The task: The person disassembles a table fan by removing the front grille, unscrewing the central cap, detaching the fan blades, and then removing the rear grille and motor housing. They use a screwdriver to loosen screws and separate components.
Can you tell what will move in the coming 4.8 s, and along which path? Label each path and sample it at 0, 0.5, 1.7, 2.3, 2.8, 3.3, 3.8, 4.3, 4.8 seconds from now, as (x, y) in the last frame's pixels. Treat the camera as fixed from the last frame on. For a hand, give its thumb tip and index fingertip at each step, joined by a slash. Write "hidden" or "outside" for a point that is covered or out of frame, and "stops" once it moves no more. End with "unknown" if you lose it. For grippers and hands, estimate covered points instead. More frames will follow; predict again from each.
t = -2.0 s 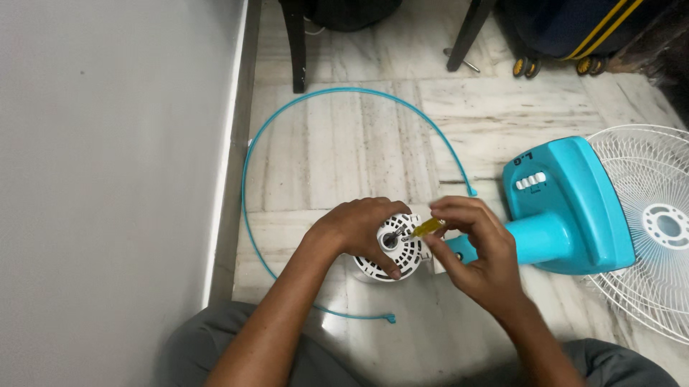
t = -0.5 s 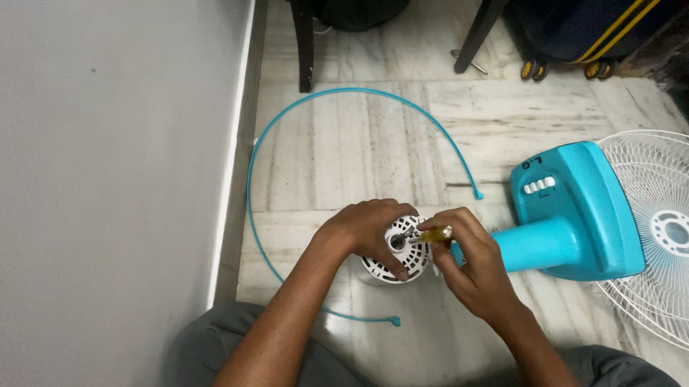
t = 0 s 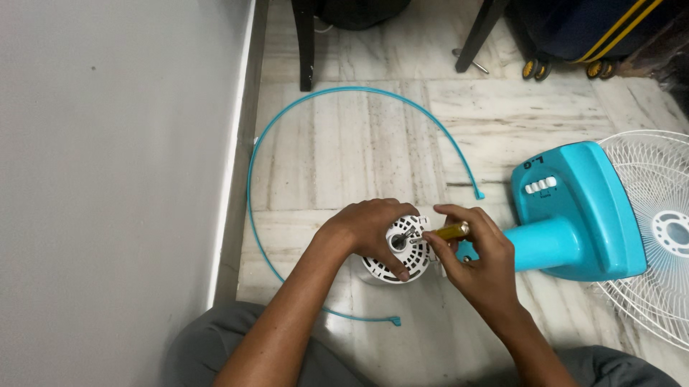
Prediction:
right hand: (429, 236)/(439, 209) (431, 235)/(440, 206) (430, 251)/(429, 235) (419, 250)/(420, 239) (417, 248)/(420, 240) stops

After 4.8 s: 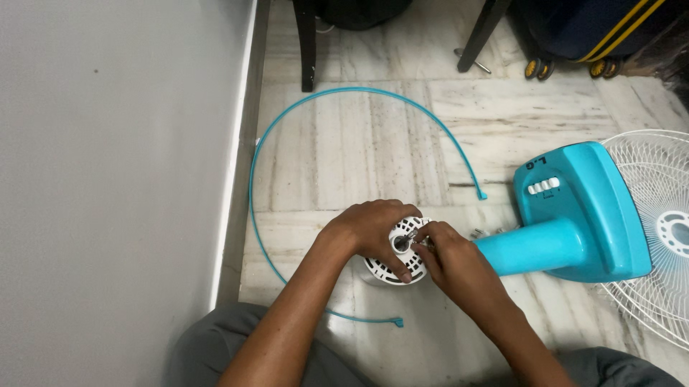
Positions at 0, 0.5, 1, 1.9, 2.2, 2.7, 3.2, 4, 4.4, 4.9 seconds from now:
yellow-handled screwdriver: hidden hidden hidden (487, 260) (486, 253) (484, 243) (481, 232) (447, 254) (441, 254) (423, 256)
small metal screw: (416, 241) (415, 239) (424, 234) hidden hidden hidden hidden (280, 209) stops
left hand: (401, 286)/(416, 225) (400, 286)/(415, 225) (410, 284)/(424, 211) (376, 182)/(376, 177) (297, 183)/(293, 184) (273, 196)/(266, 191) (311, 173)/(313, 170) (377, 296)/(408, 212) stops
right hand: (414, 251)/(424, 241) (417, 248)/(425, 240) (430, 238)/(433, 232) (451, 242)/(464, 240) (427, 253)/(437, 250) (434, 249)/(444, 245) (470, 235)/(463, 209) (444, 258)/(463, 239) (440, 259)/(456, 239) (421, 265)/(428, 240)

